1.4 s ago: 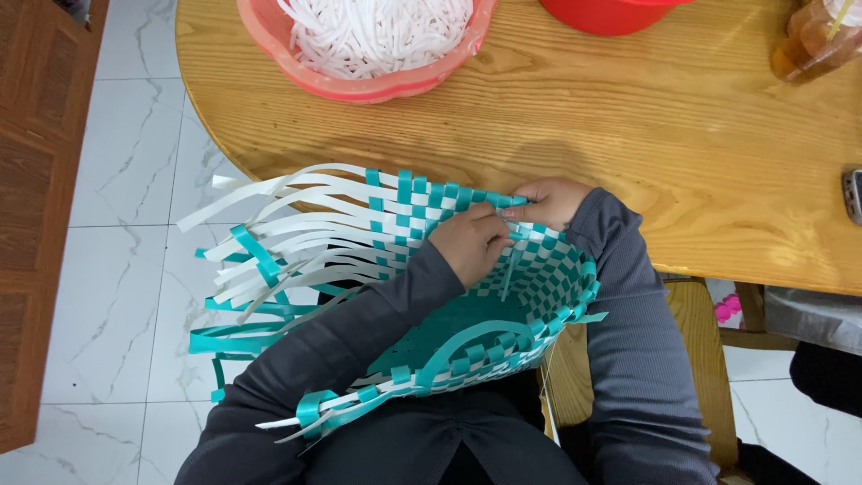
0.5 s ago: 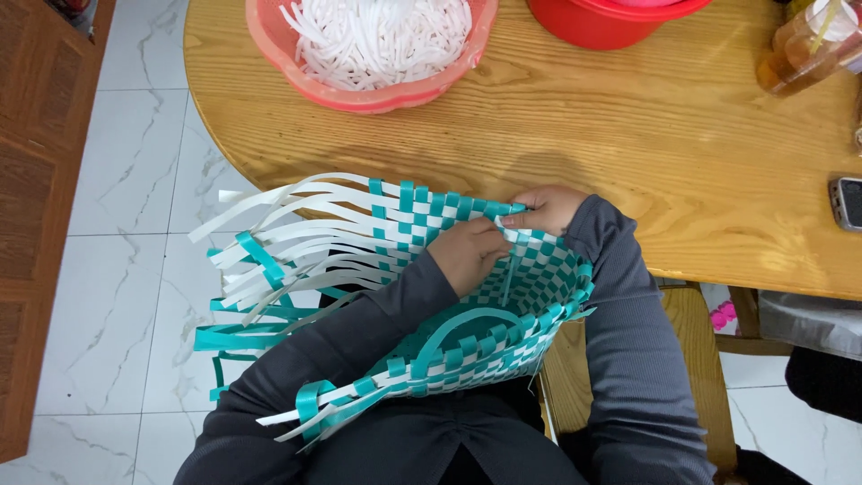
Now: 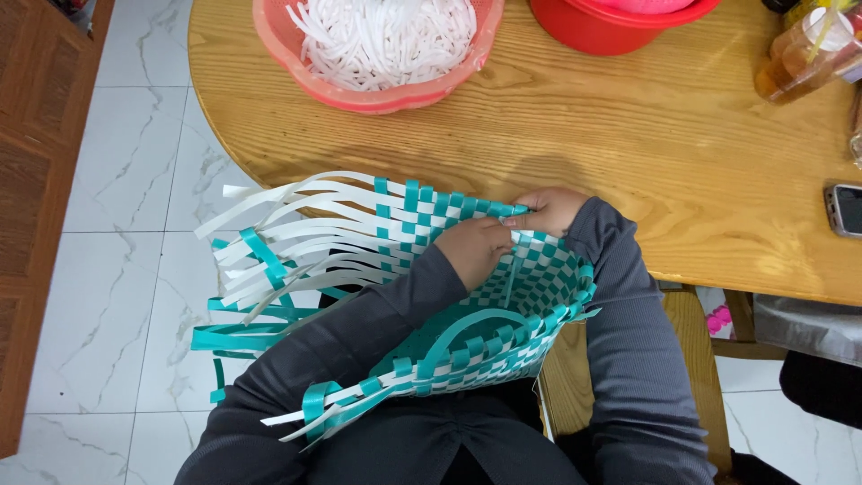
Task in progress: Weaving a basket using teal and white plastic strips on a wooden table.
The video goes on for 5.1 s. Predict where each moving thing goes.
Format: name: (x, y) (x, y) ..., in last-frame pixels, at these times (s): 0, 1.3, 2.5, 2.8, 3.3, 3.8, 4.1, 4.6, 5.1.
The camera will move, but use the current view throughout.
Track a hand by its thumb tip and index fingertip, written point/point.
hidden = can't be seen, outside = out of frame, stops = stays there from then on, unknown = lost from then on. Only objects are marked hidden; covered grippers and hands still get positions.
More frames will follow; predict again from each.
left hand: (513, 243)/(505, 250) (525, 241)/(513, 250) (513, 252)/(508, 254) (514, 256)/(508, 259) (514, 261)/(490, 272) (510, 278)/(500, 277) (443, 222)/(444, 205) (421, 224)/(416, 220) (452, 238)/(464, 195)
right hand: (502, 224)/(514, 227) (514, 220)/(516, 227) (501, 226)/(517, 232) (502, 228)/(518, 232) (503, 238)/(514, 234) (506, 235)/(519, 238) (509, 245)/(517, 239) (511, 245)/(522, 247) (564, 261)/(580, 261)

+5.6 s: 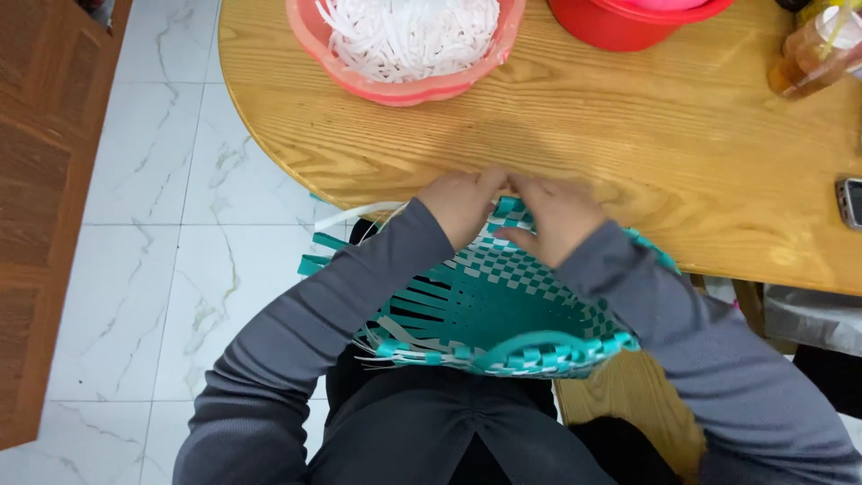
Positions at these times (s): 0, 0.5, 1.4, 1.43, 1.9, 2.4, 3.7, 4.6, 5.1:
teal and white woven basket: (492, 303) (489, 303) (481, 303) (480, 304) (474, 307) stops
left hand: (496, 203)/(501, 193) (490, 213)/(495, 204) (466, 227)/(463, 206) (465, 227)/(461, 207) (461, 215)/(455, 209) (454, 211)/(447, 221) (461, 224)/(466, 218) (474, 234)/(475, 207) (487, 223)/(482, 213)
right hand: (501, 230)/(506, 181) (491, 224)/(503, 217) (475, 240)/(479, 198) (475, 238)/(478, 195) (465, 223)/(485, 220) (460, 226)/(480, 213) (481, 232)/(486, 211) (569, 231)/(565, 214) (570, 231)/(566, 214)

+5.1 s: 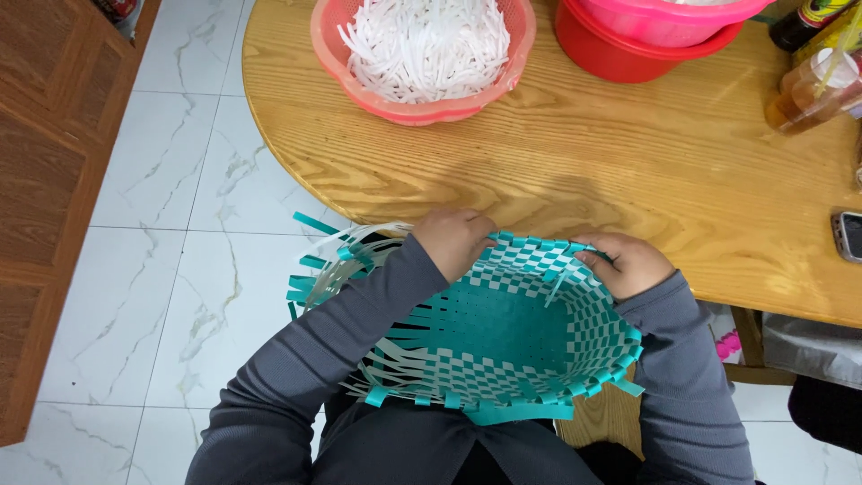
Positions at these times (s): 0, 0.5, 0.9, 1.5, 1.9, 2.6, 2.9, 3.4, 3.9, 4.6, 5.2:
teal and white woven basket: (478, 323) (479, 324) (472, 323) (479, 326) (482, 325) (480, 331) (481, 329) (475, 330) (479, 328) (488, 305) (490, 305)
left hand: (495, 241)/(491, 231) (506, 256)/(506, 227) (489, 239)/(478, 235) (538, 297)/(541, 284) (528, 285)/(529, 276) (548, 286)/(542, 284) (555, 301)/(549, 294) (548, 285)/(545, 283) (547, 295)/(537, 291) (555, 240)/(553, 237) (553, 254)/(548, 250)
right hand: (575, 252)/(572, 236) (572, 252)/(570, 229) (631, 310)/(643, 254) (587, 338)/(598, 329) (601, 346)/(610, 356) (586, 353)/(596, 358) (592, 343)/(602, 353) (586, 345)/(594, 354) (591, 344)/(603, 357) (615, 325)/(626, 312) (629, 348)/(633, 331)

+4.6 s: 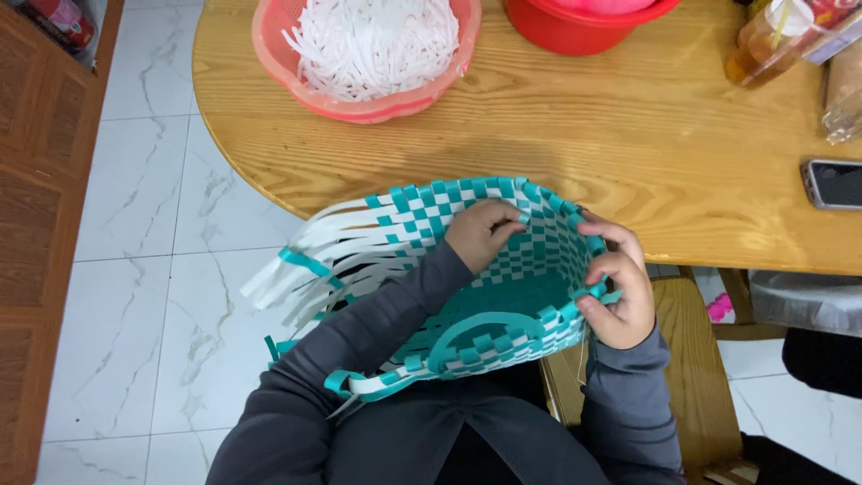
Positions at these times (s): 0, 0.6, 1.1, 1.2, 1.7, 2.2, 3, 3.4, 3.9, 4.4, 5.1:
teal and white woven basket: (458, 294) (461, 293) (456, 298) (456, 299) (453, 303) (452, 305) (453, 302) (451, 302) (447, 309) stops
left hand: (521, 220)/(520, 218) (520, 235)/(515, 232) (516, 244)/(510, 244) (512, 244)/(508, 245) (505, 248)/(504, 251) (506, 253)/(509, 249) (504, 246)/(507, 238) (512, 247)/(507, 244) (508, 260)/(501, 252) (504, 262)/(495, 265) (504, 264)/(504, 266)
right hand: (576, 299)/(589, 284) (594, 319)/(599, 302) (586, 313)/(591, 300) (584, 312)/(589, 300) (579, 315)/(583, 303) (577, 311)/(583, 302) stops

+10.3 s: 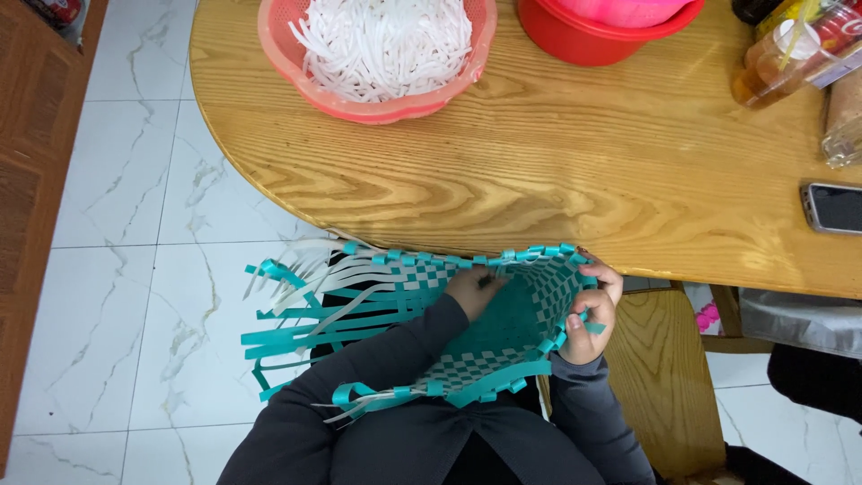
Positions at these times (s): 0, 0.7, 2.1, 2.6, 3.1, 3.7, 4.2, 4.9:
left hand: (502, 280)/(498, 286) (519, 249)/(522, 244) (515, 258)/(516, 234) (506, 250)/(506, 234) (507, 252)/(506, 234) (506, 246)/(499, 240) (492, 261)/(485, 242) (486, 249)/(488, 247)
right hand: (572, 316)/(577, 316) (588, 335)/(586, 332) (537, 256)/(542, 224) (526, 252)/(528, 235) (523, 254)/(524, 228) (518, 258)/(515, 244) (518, 257)/(513, 232) (511, 252)/(505, 237)

